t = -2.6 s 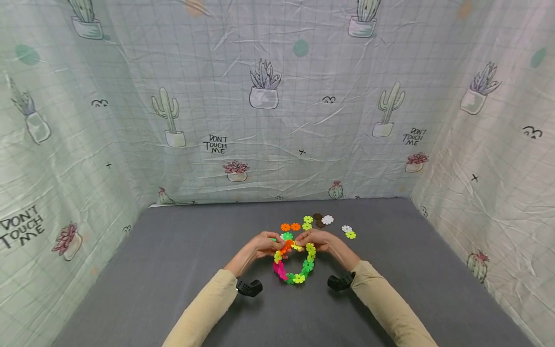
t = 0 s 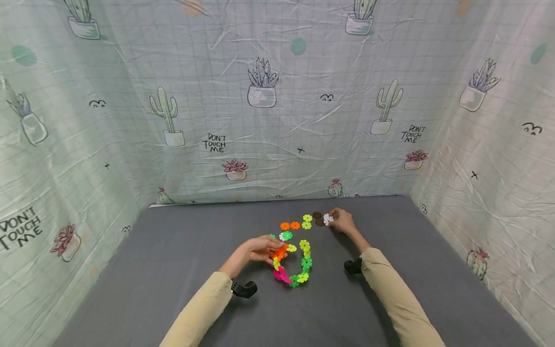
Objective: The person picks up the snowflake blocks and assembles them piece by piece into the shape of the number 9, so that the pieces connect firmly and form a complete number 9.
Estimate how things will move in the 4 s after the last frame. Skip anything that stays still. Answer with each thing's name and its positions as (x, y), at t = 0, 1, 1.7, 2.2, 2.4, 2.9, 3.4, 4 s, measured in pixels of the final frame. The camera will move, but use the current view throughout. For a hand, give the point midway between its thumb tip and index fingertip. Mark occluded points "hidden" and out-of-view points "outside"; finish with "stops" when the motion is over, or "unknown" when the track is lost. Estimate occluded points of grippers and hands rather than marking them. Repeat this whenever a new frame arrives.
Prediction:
white snowflake block: (328, 220) (299, 232) (296, 243) stops
right hand: (328, 221) (299, 232) (297, 243) stops

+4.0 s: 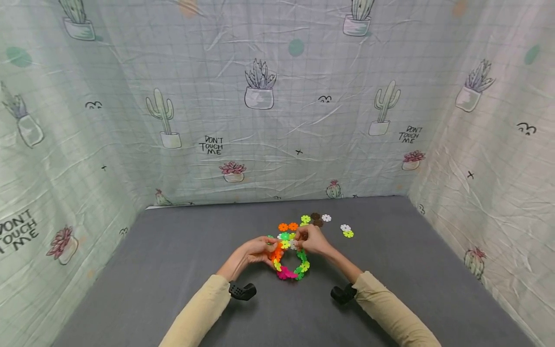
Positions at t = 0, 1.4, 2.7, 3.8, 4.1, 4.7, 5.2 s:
brown snowflake block: (317, 223) (317, 223) (319, 222) (301, 250) (299, 251) (295, 247) (294, 247)
right hand: (294, 245) (290, 244) (316, 223) (300, 254) (299, 255) (294, 250) (291, 249)

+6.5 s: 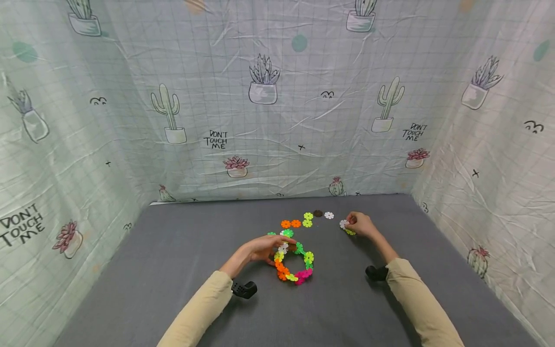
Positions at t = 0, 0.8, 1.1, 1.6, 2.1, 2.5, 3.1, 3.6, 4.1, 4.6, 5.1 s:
white snowflake block: (283, 249) (284, 249) (284, 249) (285, 252) (285, 250) (285, 253) (278, 256) stops
white snowflake block: (344, 224) (300, 245) (299, 245) (299, 244) (298, 244) (298, 246) (293, 250) (292, 248) (290, 246) stops
yellow snowflake block: (350, 231) (350, 231) (350, 231) (350, 231) (350, 231) (350, 231) (350, 231) (350, 230) (318, 235) (301, 246) (298, 243)
right hand: (342, 226) (300, 245) (300, 246) (300, 246) (300, 246) (299, 246) (343, 226) (347, 231) (319, 237) (300, 247) (298, 248)

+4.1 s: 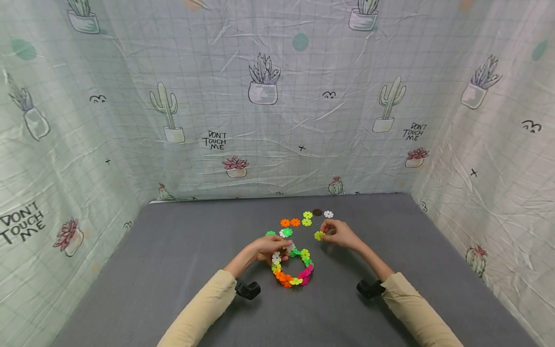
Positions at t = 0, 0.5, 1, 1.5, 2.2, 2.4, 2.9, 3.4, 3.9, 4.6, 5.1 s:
multicolored snowflake block ring: (292, 266) (294, 265) (295, 262) (298, 259) (296, 273) (299, 277) (298, 270) (294, 264) stops
white snowflake block: (290, 247) (291, 245) (290, 244) (291, 241) (296, 253) (300, 256) (295, 250) (287, 242) (287, 240) (284, 238) (283, 239)
yellow snowflake block: (319, 235) (302, 246) (298, 244) (301, 241) (303, 256) (307, 261) (303, 251) (296, 243) (296, 240) (293, 240) (292, 239)
left hand: (288, 247) (288, 244) (285, 243) (286, 243) (292, 254) (296, 256) (292, 250) (287, 246) stops
right hand: (320, 237) (301, 247) (298, 248) (298, 245) (299, 242) (292, 245) (289, 246) (293, 240) (300, 241) stops

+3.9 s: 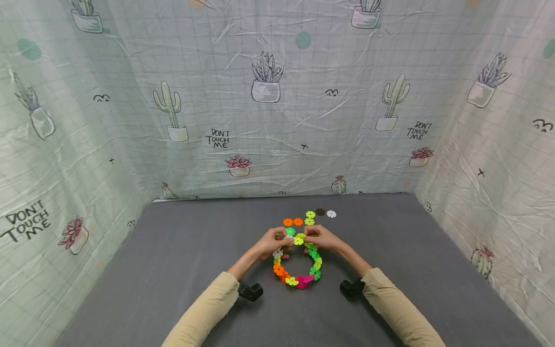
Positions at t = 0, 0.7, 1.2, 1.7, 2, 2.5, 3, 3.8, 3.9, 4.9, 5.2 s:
white snowflake block: (277, 253) hidden hidden hidden hidden (277, 254) (277, 253) (278, 252) (279, 252) (275, 241) (278, 241)
left hand: (288, 242) (295, 243) (291, 243) (291, 242) (291, 242) (291, 243) (291, 241) (285, 241) (283, 243) (274, 242) (276, 240)
right hand: (303, 241) (303, 241) (305, 241) (304, 242) (302, 242) (301, 242) (299, 241) (300, 239) (300, 237) (314, 222) (309, 221)

